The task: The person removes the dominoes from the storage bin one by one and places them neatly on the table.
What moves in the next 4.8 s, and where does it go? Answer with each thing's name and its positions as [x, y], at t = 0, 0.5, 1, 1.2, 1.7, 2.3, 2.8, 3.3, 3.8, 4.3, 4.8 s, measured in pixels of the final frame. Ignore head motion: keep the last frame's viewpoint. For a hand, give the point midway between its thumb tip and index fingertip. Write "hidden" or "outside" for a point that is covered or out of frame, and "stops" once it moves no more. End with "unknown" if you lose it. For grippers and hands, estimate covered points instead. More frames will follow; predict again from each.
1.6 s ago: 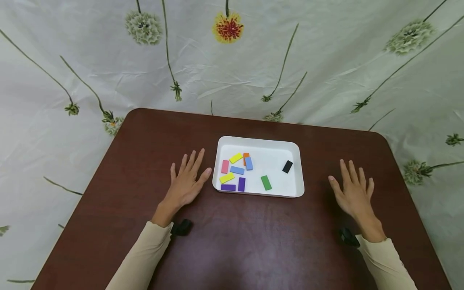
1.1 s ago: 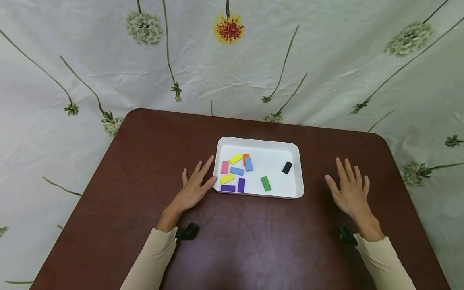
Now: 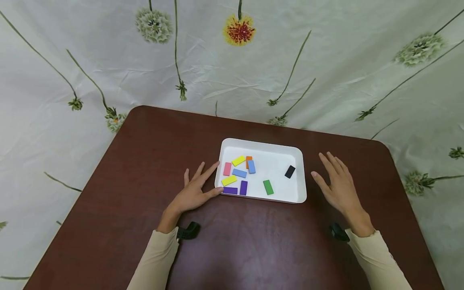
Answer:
light blue domino: [252, 167] [252, 167] [252, 167] [252, 167] [252, 167] [252, 167] [252, 167] [251, 166] [254, 164] [257, 163] [267, 160]
right hand: [306, 163] [294, 158] [277, 158] [270, 159] [252, 160] [243, 167] [241, 168] [241, 168] [244, 166] [248, 164] [257, 161]

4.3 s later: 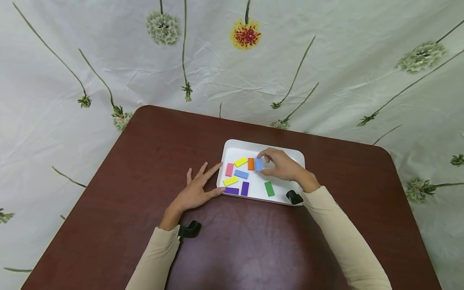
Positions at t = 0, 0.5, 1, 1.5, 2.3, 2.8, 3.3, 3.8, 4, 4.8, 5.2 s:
light blue domino: [259, 164] [269, 162] [280, 161] [294, 161] [317, 163] [317, 167] stops
right hand: [250, 166] [259, 163] [271, 162] [284, 162] [307, 165] [308, 169] [306, 169] [305, 169] [305, 169] [306, 163] [298, 158]

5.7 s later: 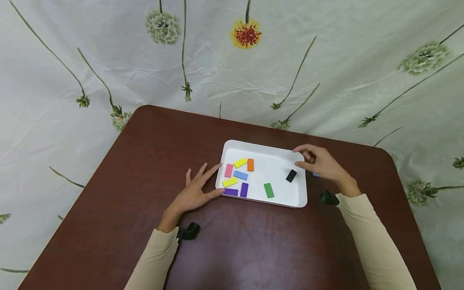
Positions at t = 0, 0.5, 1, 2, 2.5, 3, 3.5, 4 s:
orange domino: [250, 164] [250, 164] [250, 164] [251, 165] [251, 165] [251, 165] [258, 163] [270, 163]
right hand: [285, 158] [267, 159] [253, 161] [241, 166] [242, 166] [242, 166] [248, 164] [260, 164]

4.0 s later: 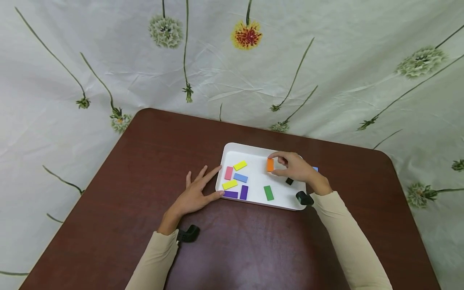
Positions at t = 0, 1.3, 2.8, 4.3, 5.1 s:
orange domino: [270, 165] [318, 168] [323, 173] hidden [324, 173]
right hand: [261, 166] [308, 170] [314, 173] [287, 172] [282, 177]

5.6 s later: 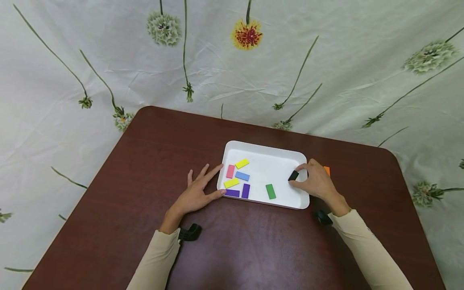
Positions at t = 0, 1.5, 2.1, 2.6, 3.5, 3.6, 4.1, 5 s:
black domino: [294, 176] [312, 165] [332, 169] [338, 172] [335, 173] stops
right hand: [284, 177] [302, 167] [321, 171] [328, 174] [325, 174] [325, 174] [325, 174] [308, 162]

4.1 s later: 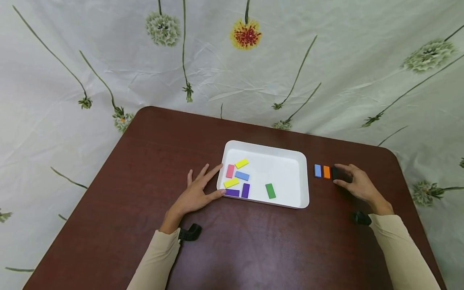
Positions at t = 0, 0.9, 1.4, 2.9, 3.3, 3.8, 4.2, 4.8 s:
yellow domino: [241, 164] [241, 164] [241, 164] [241, 163] [242, 163] [242, 161] [248, 157] [276, 154]
right hand: [325, 173] [307, 162] [280, 156] [233, 165] [234, 166] [233, 163] [239, 159] [267, 157]

